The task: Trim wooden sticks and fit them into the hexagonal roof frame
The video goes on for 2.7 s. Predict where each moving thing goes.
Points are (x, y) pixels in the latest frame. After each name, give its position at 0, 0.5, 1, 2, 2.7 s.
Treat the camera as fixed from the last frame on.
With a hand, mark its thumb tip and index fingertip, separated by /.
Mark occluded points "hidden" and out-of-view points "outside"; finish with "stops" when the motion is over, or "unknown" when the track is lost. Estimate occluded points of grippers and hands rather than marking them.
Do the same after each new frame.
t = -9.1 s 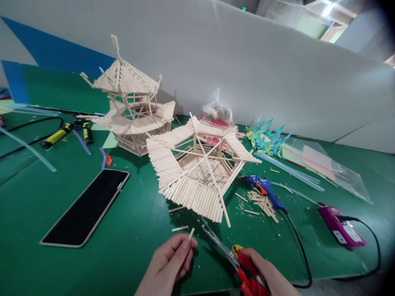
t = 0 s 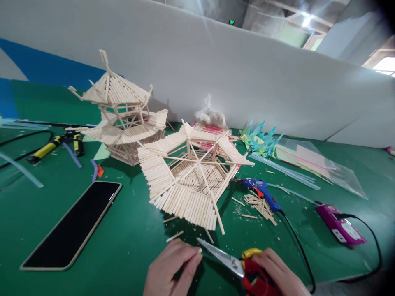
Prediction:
red and yellow scissors: hidden (253, 242) (254, 240) (251, 234) (251, 233)

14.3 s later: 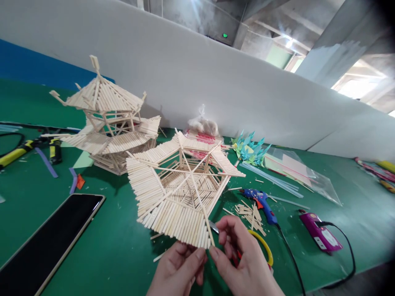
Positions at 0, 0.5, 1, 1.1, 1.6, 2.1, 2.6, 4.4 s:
right hand: (213, 249)/(215, 233) (211, 249)/(215, 230) (215, 238)/(213, 236) (216, 239)/(213, 235) (216, 238)/(212, 234) (215, 234)/(211, 230) (217, 235)/(212, 230) (252, 253)/(251, 246)

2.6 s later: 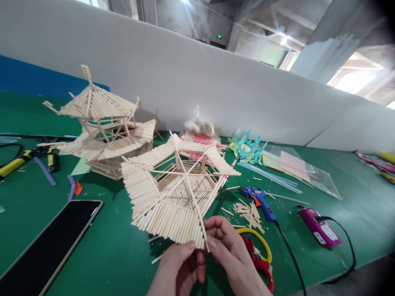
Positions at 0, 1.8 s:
right hand: (209, 235)/(205, 230) (248, 252)/(247, 244)

